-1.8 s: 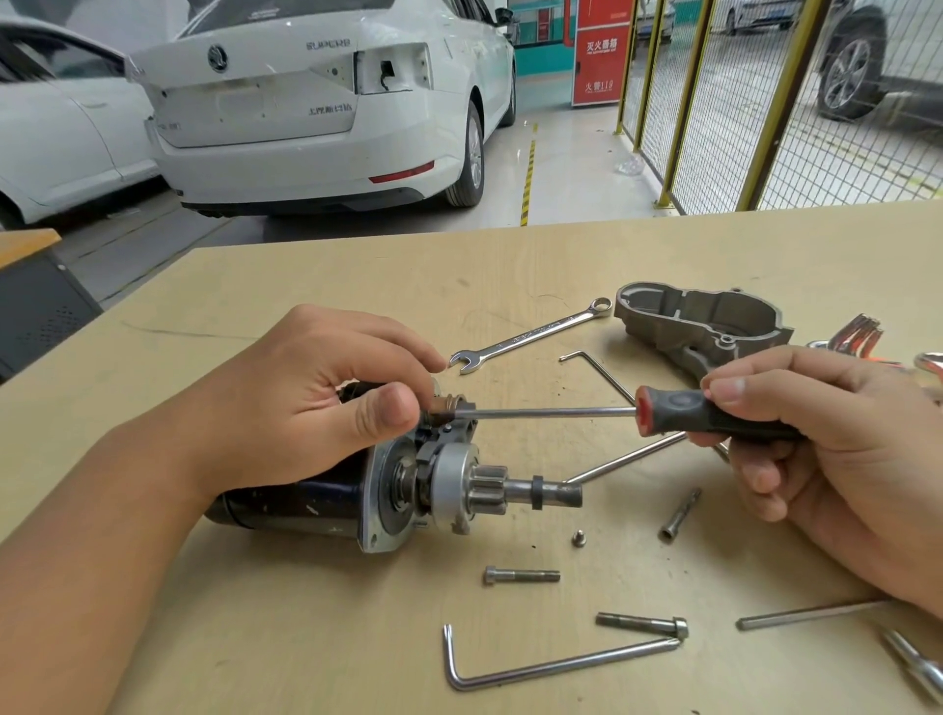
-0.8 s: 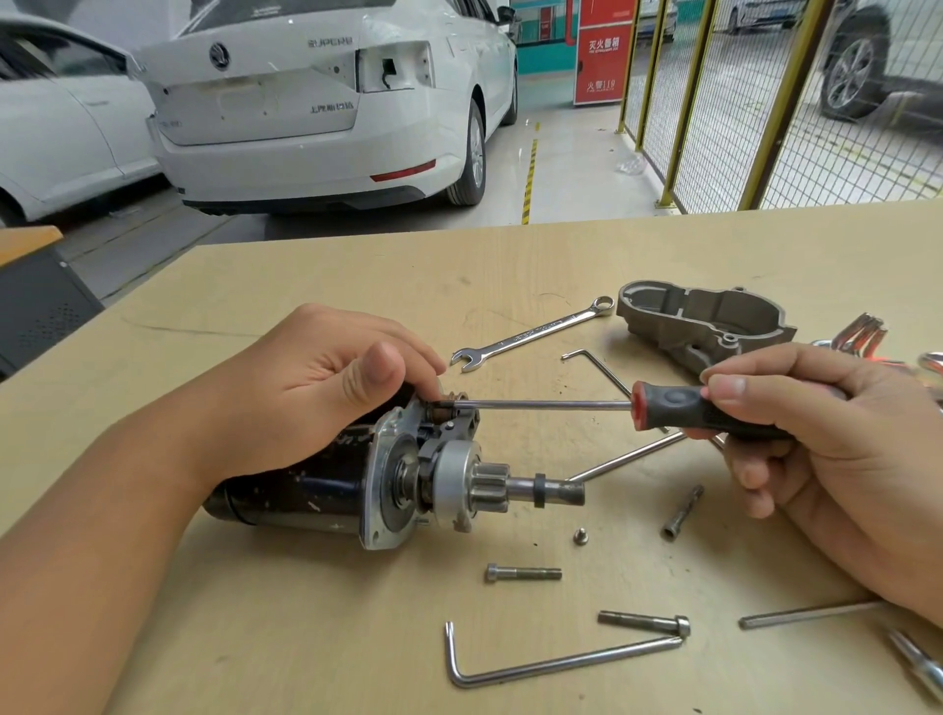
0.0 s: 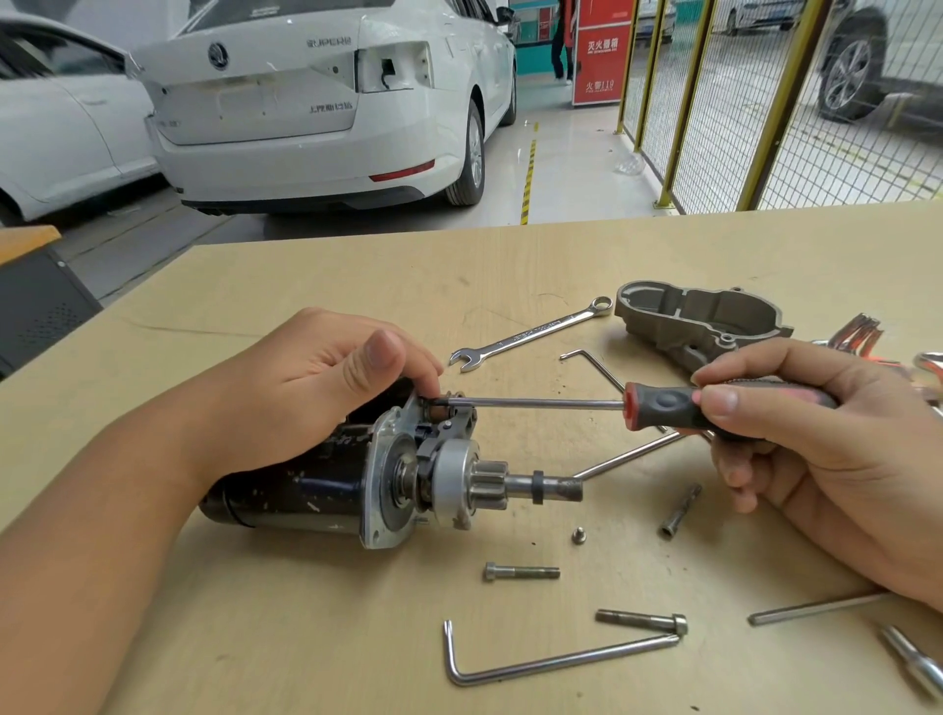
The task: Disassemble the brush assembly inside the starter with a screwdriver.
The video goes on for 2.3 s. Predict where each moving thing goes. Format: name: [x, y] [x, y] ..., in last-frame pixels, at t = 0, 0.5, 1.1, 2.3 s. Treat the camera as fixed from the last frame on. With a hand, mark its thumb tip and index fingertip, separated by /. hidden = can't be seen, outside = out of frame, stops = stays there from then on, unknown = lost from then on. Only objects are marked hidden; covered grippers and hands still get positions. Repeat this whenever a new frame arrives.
left hand: [417, 348]/[431, 391] [413, 342]/[422, 388] [405, 309]/[433, 378] [407, 337]/[440, 393]
right hand: [725, 415]/[696, 389] [771, 399]/[726, 349] [755, 392]/[696, 376] [758, 347]/[715, 383]

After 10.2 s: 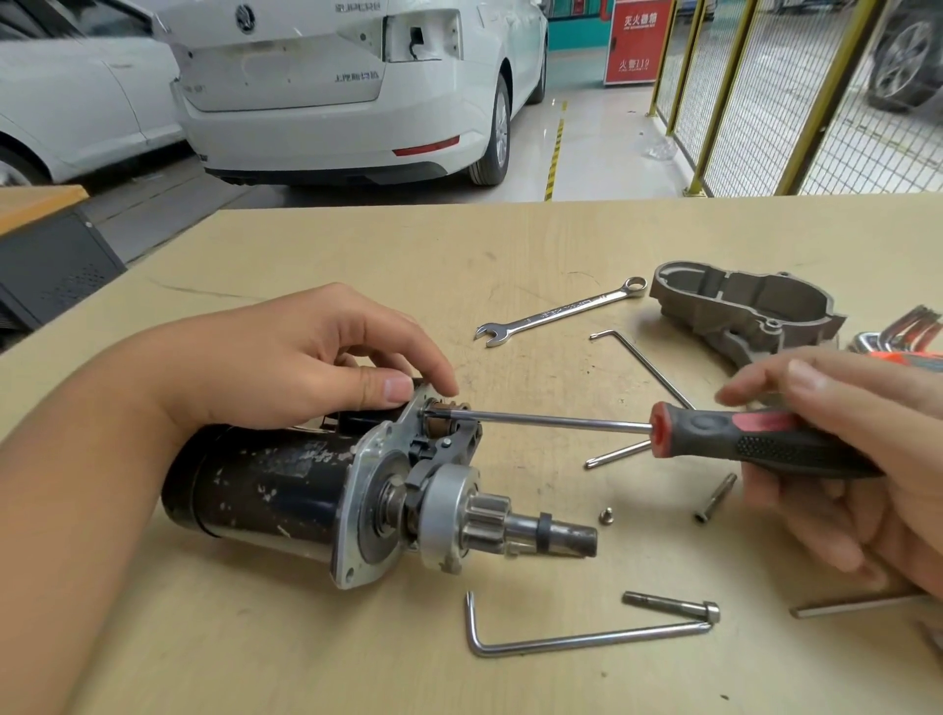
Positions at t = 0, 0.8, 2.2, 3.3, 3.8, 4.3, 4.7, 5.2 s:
red and black screwdriver: [665, 429] [677, 426] [681, 420] [678, 432] [686, 427] [746, 423] [739, 444] [788, 343]
starter motor: [361, 498] [369, 482] [371, 482] [371, 481] [369, 482] [366, 483] [370, 479] [375, 478]
left hand: [420, 386]/[457, 397] [426, 375]/[453, 397] [422, 370]/[446, 400] [421, 371]/[444, 401] [422, 370]/[446, 400] [427, 368]/[449, 391] [420, 370]/[446, 396] [419, 381]/[444, 409]
right hand: [819, 389]/[721, 388] [781, 492]/[722, 400] [840, 367]/[726, 399] [809, 421]/[716, 387] [827, 370]/[729, 377] [812, 434]/[740, 412] [792, 449]/[730, 415] [843, 373]/[817, 372]

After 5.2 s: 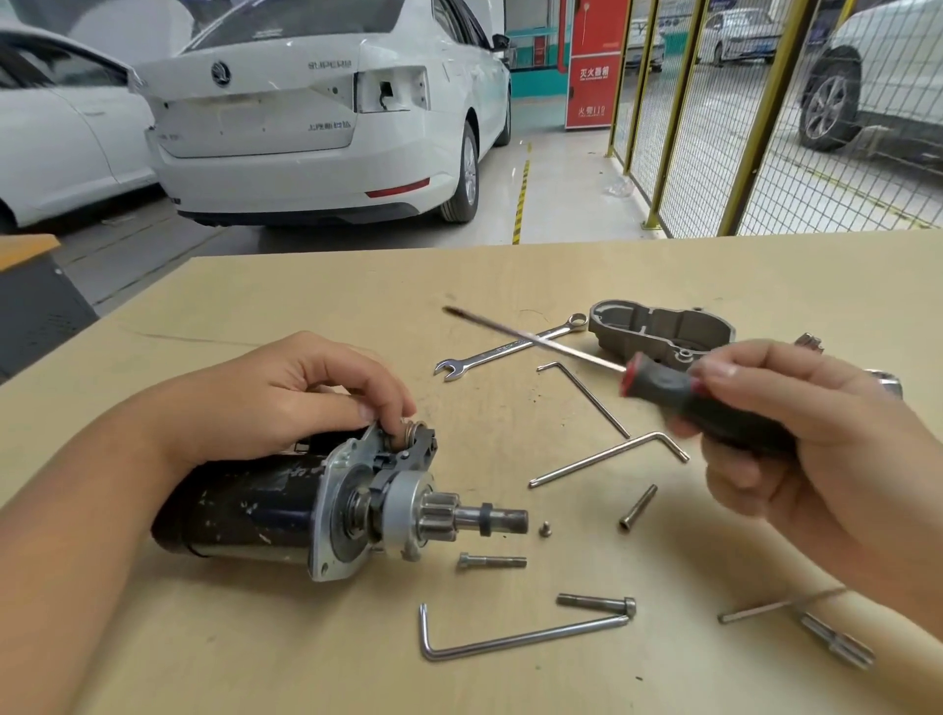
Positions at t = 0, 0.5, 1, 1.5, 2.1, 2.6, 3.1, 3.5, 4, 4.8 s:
red and black screwdriver: [637, 376] [651, 388] [641, 415] [623, 407] stops
silver L-shaped hex key: [609, 453] [609, 453] [609, 453] [573, 442] [551, 435] [469, 379] [471, 414] [452, 443] [453, 435] [450, 429]
left hand: [376, 415]/[398, 439] [398, 419]/[406, 439] [393, 420]/[401, 441] [399, 419]/[410, 438] [399, 386]/[408, 420] [425, 402]/[435, 398] [390, 396]/[391, 407] [384, 395]/[403, 399] stops
right hand: [707, 395]/[699, 395] [681, 423]/[670, 386] [673, 456]/[650, 420] [612, 424]/[612, 429] [582, 431]/[602, 435] [484, 368]/[492, 378] [475, 410]/[496, 447] [452, 430]/[471, 476] [457, 421]/[469, 469] [456, 414]/[466, 444]

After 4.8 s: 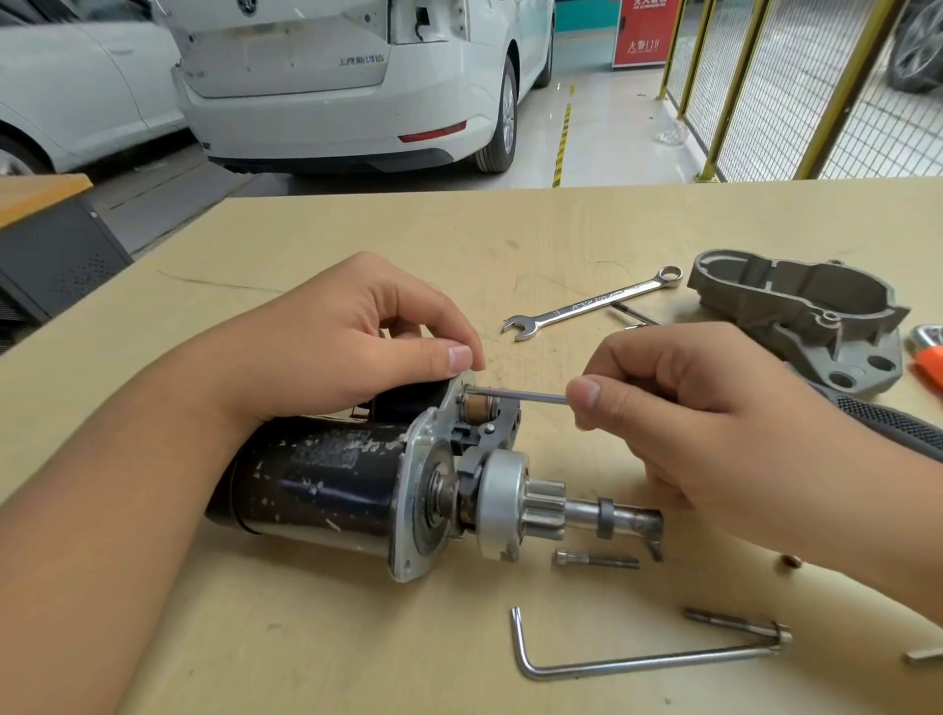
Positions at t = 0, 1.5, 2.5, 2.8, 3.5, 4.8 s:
silver L-shaped hex key: [557, 400] [551, 408] [548, 401] [549, 401] [595, 391] [588, 398]
left hand: [479, 353]/[492, 365] [482, 352]/[494, 367] [461, 365]/[485, 403] [543, 395]/[546, 411] [529, 387]/[534, 400] [494, 361]/[510, 382]
right hand: [568, 382]/[572, 419] [561, 388]/[569, 427] [557, 387]/[606, 434] [557, 404]/[599, 418] [604, 400]/[646, 406] unknown

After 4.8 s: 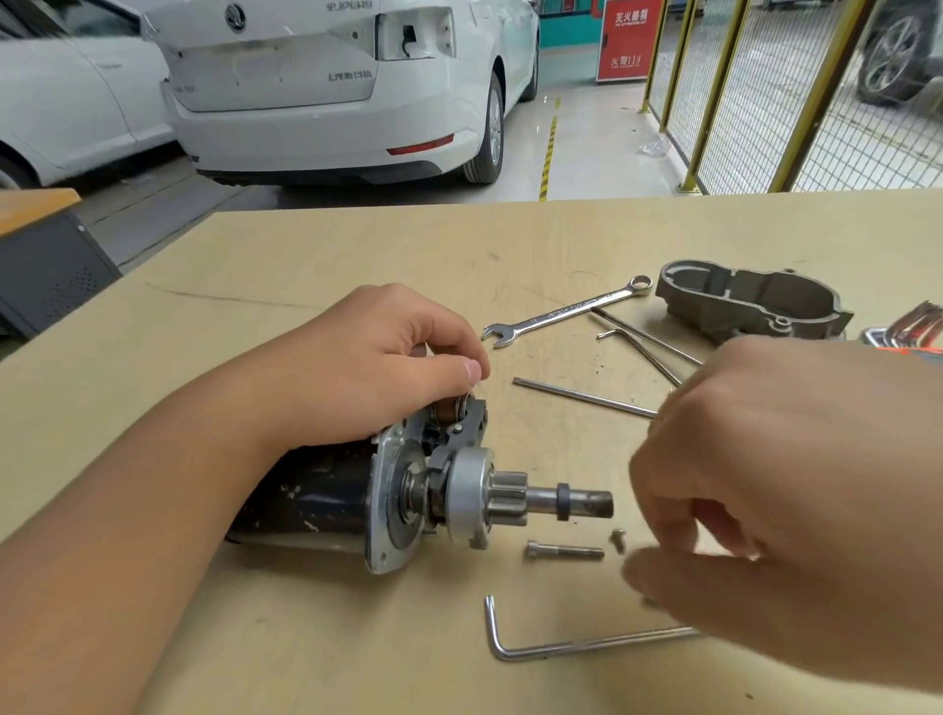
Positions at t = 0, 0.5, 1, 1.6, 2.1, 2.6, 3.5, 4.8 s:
starter motor: [390, 488] [391, 482] [391, 479] [395, 559] [393, 570] [384, 559] [380, 540] [381, 537]
silver L-shaped Torx key: [598, 643] [617, 517] [639, 367] [564, 442] [567, 487] [553, 499] [534, 474] [534, 480]
left hand: [471, 367]/[486, 386] [490, 367]/[499, 391] [436, 339]/[458, 359] [451, 400]/[487, 402] [490, 473]/[525, 459] [478, 462]/[514, 446] [476, 425]/[498, 434] [476, 410]/[499, 433]

